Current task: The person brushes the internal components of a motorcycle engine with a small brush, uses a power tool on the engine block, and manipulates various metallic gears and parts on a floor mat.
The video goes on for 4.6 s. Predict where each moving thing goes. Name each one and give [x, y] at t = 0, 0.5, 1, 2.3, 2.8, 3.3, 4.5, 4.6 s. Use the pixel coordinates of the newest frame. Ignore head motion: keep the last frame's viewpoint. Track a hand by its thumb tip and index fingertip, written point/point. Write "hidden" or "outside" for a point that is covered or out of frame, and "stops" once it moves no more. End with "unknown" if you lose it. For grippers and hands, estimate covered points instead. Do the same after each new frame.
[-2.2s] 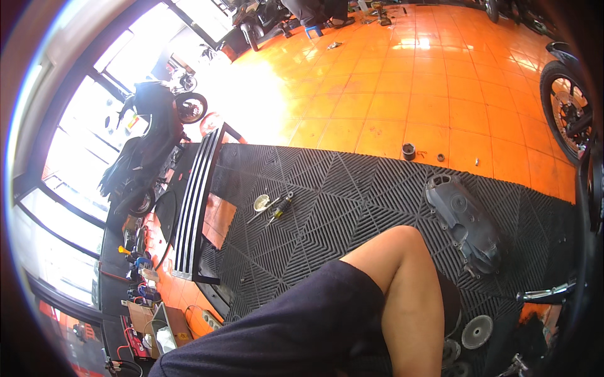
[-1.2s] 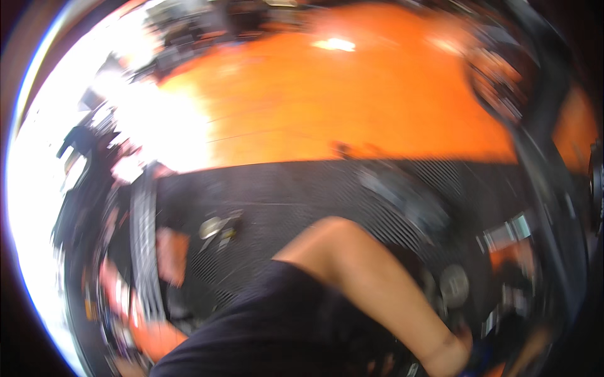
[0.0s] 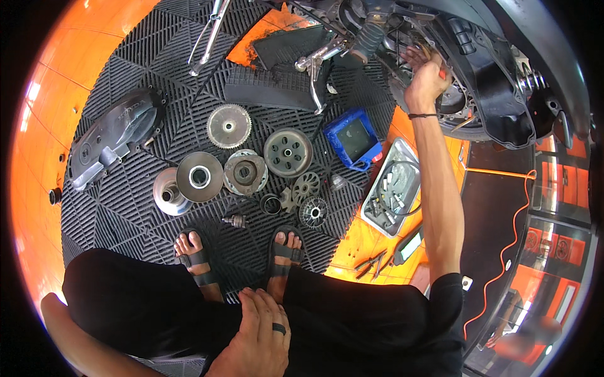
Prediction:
small brush with orange-tipped handle: [434, 62] [407, 59] [416, 51] [382, 52] [392, 47] [383, 46] [355, 155] [352, 155]
left hand: [259, 333]/[278, 293] [256, 330]/[271, 290] [250, 339]/[259, 303] [253, 339]/[262, 300] [245, 328]/[254, 291] [196, 331]/[190, 263] [37, 162]/[45, 162] [39, 158]/[47, 158]
right hand: [437, 52]/[424, 46] [407, 52]/[410, 52] [419, 46]/[415, 43] [377, 45]/[384, 43] [385, 40]/[393, 39] [382, 41]/[386, 42] [358, 150]/[352, 151] [353, 151]/[348, 153]

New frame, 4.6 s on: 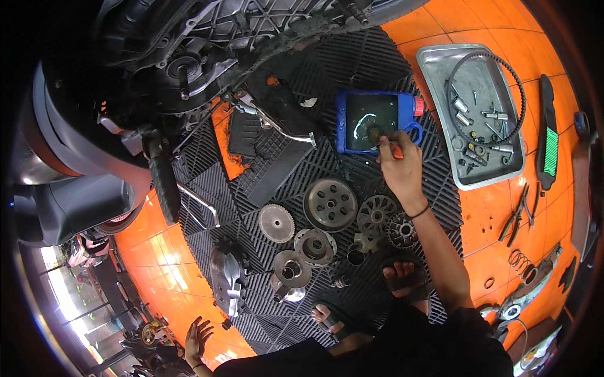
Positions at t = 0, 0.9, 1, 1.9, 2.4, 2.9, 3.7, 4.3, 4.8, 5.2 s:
small brush with orange-tipped handle: [387, 142] [402, 140] [402, 138] [186, 123] [183, 100] [179, 91] [178, 94] [174, 104] [188, 108] [199, 84]
left hand: [192, 325]/[200, 318] [194, 326]/[202, 320] [195, 325]/[202, 319] [202, 349]/[210, 344] [210, 361]/[217, 355] [212, 364]/[220, 358] stops
right hand: [381, 139]/[383, 142] [411, 134]/[401, 138] [413, 133]/[404, 137] [180, 134]/[184, 110] [187, 102]/[180, 91] [169, 105]/[163, 85] [171, 114]/[166, 96] [178, 110]/[170, 96] [176, 110]/[179, 95] [180, 82]/[186, 83]

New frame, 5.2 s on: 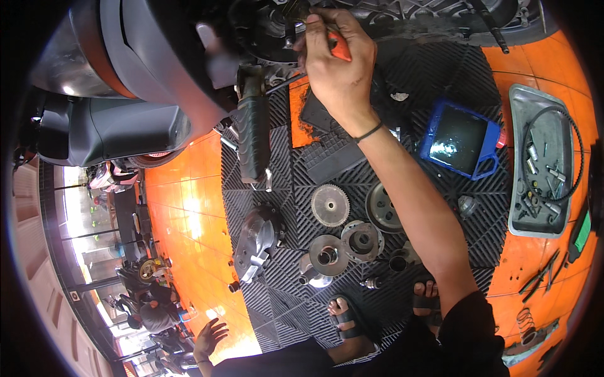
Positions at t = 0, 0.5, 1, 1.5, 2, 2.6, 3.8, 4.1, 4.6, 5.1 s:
small brush with orange-tipped handle: [319, 33] [291, 41] [294, 56] [298, 41] [301, 53] [301, 53] [339, 44] [332, 45] [327, 70] [294, 69]
left hand: [207, 324]/[217, 319] [209, 325]/[218, 320] [208, 322]/[218, 318] [210, 323]/[219, 319] [210, 324]/[219, 321] [209, 320]/[217, 316] [210, 316]/[220, 312] [213, 320]/[221, 316] [212, 320]/[221, 316] [216, 334]/[224, 327]
right hand: [298, 24]/[303, 27] [277, 27]/[279, 25] [291, 40]/[284, 44] [300, 33]/[284, 32] [306, 35]/[288, 37] [293, 43]/[286, 49] [330, 42]/[336, 31] [321, 47]/[329, 42] [322, 63]/[326, 59] [296, 65]/[288, 66]

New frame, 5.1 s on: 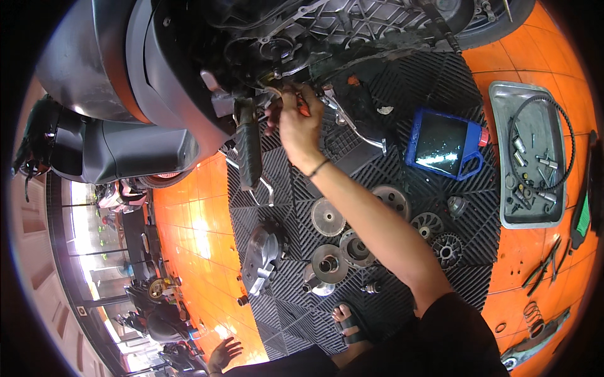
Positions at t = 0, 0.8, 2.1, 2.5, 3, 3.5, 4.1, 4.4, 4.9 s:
small brush with orange-tipped handle: [285, 94] [307, 94] [366, 57] [341, 59] [342, 45] [301, 62] [334, 35] [305, 63] [391, 125]
left hand: [224, 344]/[232, 338] [221, 336]/[230, 333] [222, 336]/[231, 331] [220, 329]/[230, 324] [220, 327]/[230, 323] [220, 327]/[229, 322] [221, 330]/[230, 325] stops
right hand: [286, 90]/[280, 92] [309, 93]/[301, 92] [365, 51]/[358, 51] [337, 55]/[339, 50] [333, 41]/[338, 37] [298, 56]/[306, 45] [309, 30]/[317, 25] [300, 55]/[307, 46] [417, 116]/[395, 116]

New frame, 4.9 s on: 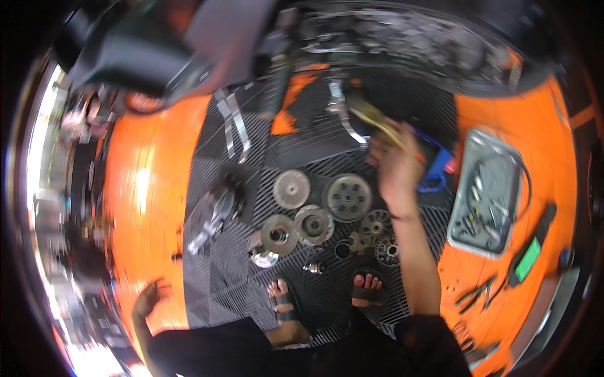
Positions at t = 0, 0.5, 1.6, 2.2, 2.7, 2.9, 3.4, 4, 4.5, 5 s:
left hand: [152, 281]/[163, 276] [207, 320]/[203, 309] [252, 375]/[257, 370] outside outside outside outside outside outside outside
right hand: [408, 126]/[390, 121] [422, 174]/[414, 170] [439, 184]/[430, 157] [77, 246]/[87, 240] [106, 278]/[111, 271] [99, 310]/[100, 307] outside outside outside outside

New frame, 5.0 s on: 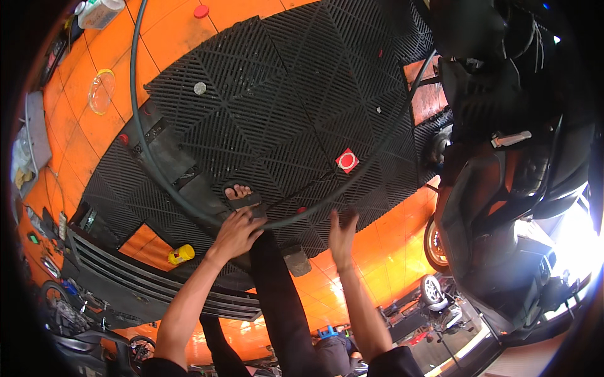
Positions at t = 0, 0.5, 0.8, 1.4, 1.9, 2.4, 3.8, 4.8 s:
long dark rubber hose: [241, 227] [228, 237] [237, 226] [283, 195] [271, 222] [288, 207] [241, 313] hidden
left hand: [260, 231]/[264, 218] [218, 247]/[221, 232] [220, 234]/[224, 222] [289, 209]/[294, 198] [263, 231]/[269, 222] [281, 216]/[285, 206] [243, 183]/[239, 162] [208, 363]/[201, 347]
right hand: [335, 212]/[346, 208] [384, 101]/[377, 98] [391, 128]/[391, 124] [385, 88]/[392, 81] [380, 140]/[389, 130] [355, 125]/[355, 100] [289, 206]/[272, 214] unknown

